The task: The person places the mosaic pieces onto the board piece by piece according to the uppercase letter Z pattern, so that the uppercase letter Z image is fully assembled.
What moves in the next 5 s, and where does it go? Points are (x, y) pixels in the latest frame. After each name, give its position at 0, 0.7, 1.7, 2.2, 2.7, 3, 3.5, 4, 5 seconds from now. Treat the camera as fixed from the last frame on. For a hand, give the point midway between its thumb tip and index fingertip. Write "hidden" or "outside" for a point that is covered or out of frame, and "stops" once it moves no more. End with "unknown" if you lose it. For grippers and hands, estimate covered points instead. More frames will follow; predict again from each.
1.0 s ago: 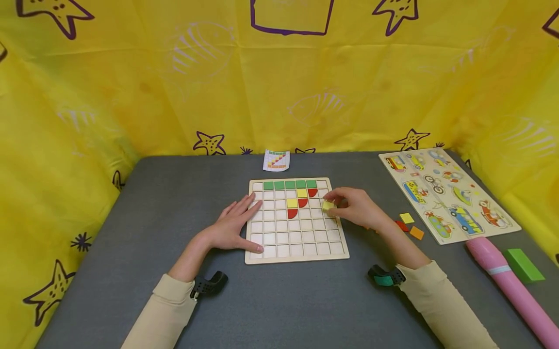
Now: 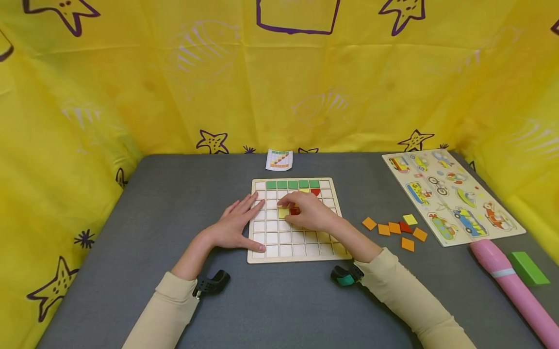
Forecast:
red quarter-circle tile: (405, 228) (405, 228) (404, 227) (381, 210) (373, 210) (370, 210) (359, 208) (324, 213) (284, 224)
orange square tile: (394, 228) (394, 228) (394, 228) (380, 222) (376, 225) stops
right hand: (279, 214) (319, 211) (397, 227) (381, 212) (374, 212) (369, 211) (357, 209) (320, 218) (279, 227)

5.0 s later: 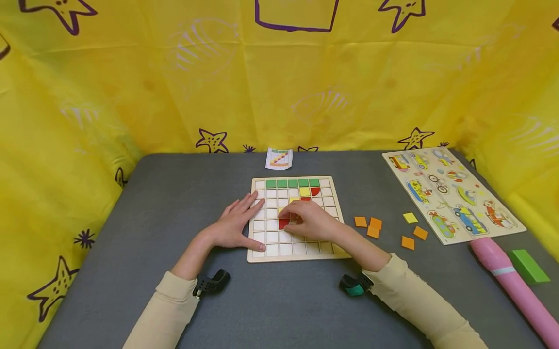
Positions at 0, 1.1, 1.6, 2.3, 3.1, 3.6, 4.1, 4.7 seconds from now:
yellow square tile: (410, 217) (410, 217) (410, 217) (388, 211) (363, 208) (326, 213) (291, 222) (273, 224)
right hand: (279, 226) (371, 213) (397, 214) (386, 211) (361, 208) (323, 216) (288, 224) (269, 226)

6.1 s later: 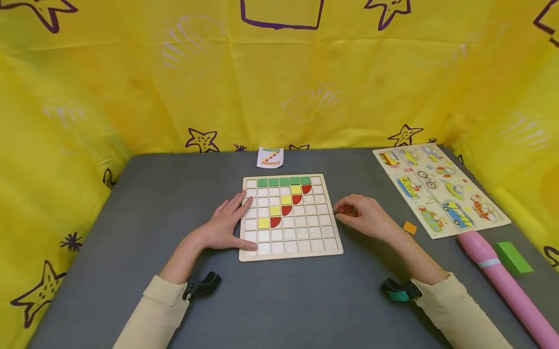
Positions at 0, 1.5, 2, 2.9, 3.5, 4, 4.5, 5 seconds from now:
orange square tile: hidden (312, 220) (279, 229) (264, 234) stops
right hand: (333, 216) (313, 223) (279, 233) (265, 236) (312, 229) (349, 227) (365, 230) (363, 231)

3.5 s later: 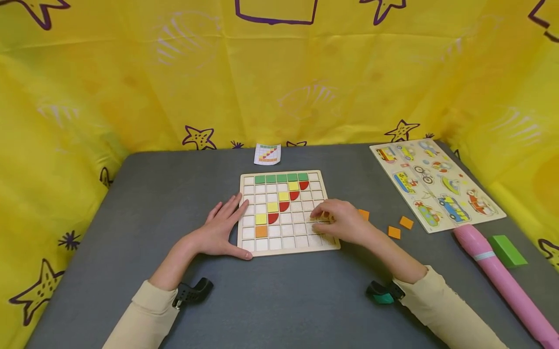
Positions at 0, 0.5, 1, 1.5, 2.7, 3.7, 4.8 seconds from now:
orange square tile: (360, 223) (360, 223) (361, 223) (359, 223) (294, 225) (274, 230) (274, 231)
right hand: (309, 225) (346, 222) (362, 226) (360, 227) (293, 229) (274, 233) (338, 217)

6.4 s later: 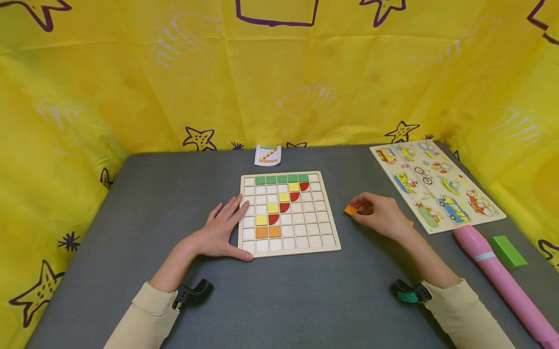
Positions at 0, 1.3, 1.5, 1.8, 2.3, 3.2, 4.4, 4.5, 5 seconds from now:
orange square tile: (350, 209) (288, 230) stops
orange square tile: (394, 233) (394, 233) (394, 233) (394, 233) (394, 233) (394, 232) (367, 224) (359, 223) (321, 224)
right hand: (350, 211) (286, 232) (286, 232) (288, 231) (324, 227) (387, 232) (363, 226) (355, 225) (317, 227)

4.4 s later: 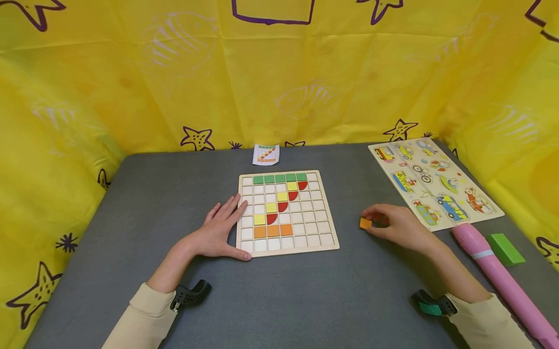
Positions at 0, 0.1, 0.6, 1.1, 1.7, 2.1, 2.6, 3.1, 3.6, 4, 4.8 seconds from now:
orange square tile: (365, 223) (357, 222) (319, 223) (300, 228) stops
orange square tile: (405, 222) (405, 222) (405, 222) (405, 222) (405, 222) (405, 222) (405, 222) (405, 220) (373, 216) (367, 217) (318, 225)
right hand: (361, 225) (353, 224) (315, 226) (295, 230) (298, 228) (299, 229) (338, 218) (391, 219) (370, 217) (365, 217) (317, 227)

